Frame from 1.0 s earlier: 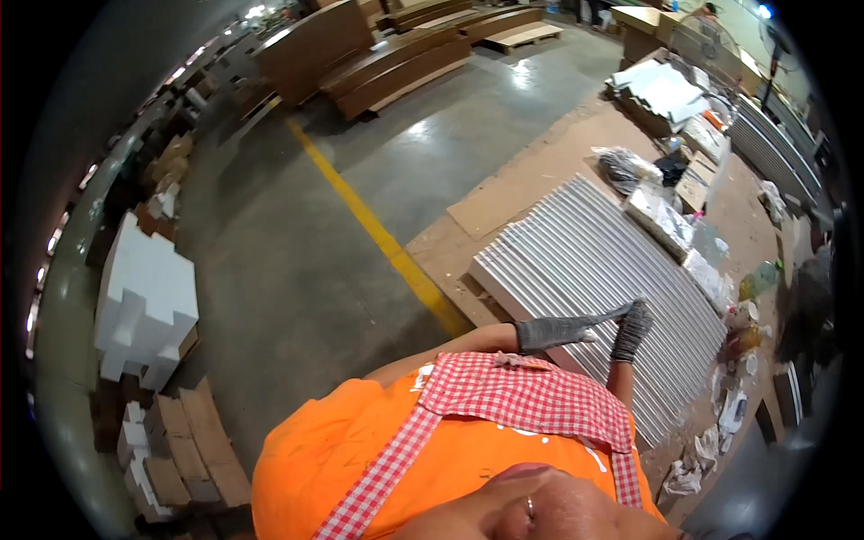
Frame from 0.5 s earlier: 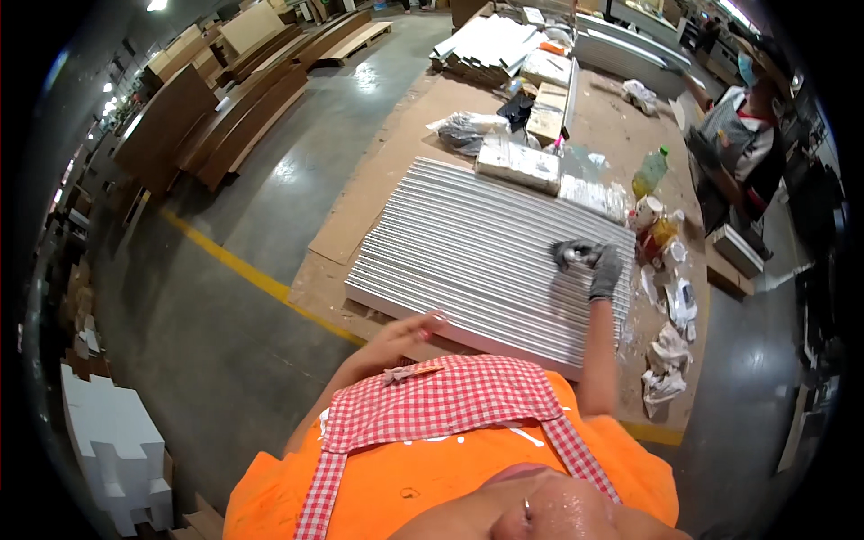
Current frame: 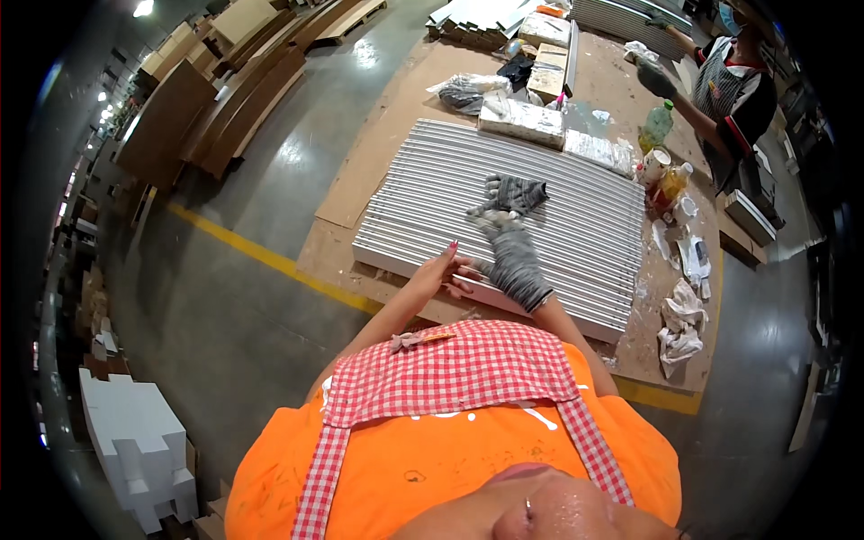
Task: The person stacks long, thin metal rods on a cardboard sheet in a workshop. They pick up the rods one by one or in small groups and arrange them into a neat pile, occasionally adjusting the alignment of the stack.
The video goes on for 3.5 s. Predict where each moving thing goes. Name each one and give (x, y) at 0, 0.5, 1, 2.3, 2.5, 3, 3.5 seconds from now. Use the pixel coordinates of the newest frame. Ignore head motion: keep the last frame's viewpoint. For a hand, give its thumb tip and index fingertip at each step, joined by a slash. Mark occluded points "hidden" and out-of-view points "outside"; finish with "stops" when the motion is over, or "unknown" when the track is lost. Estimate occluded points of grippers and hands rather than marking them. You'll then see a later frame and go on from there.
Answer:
grey work glove: (513, 259) (438, 304) (380, 336) (399, 345) (405, 331) (427, 285) (359, 217)
left hand: (454, 244)/(471, 264) (380, 255)/(388, 277) (322, 294)/(336, 315) (358, 324)/(359, 333) (347, 306)/(355, 326) (386, 251)/(380, 271) (355, 177)/(355, 200)
right hand: (473, 259)/(482, 224) (397, 316)/(389, 272) (343, 350)/(341, 312) unknown

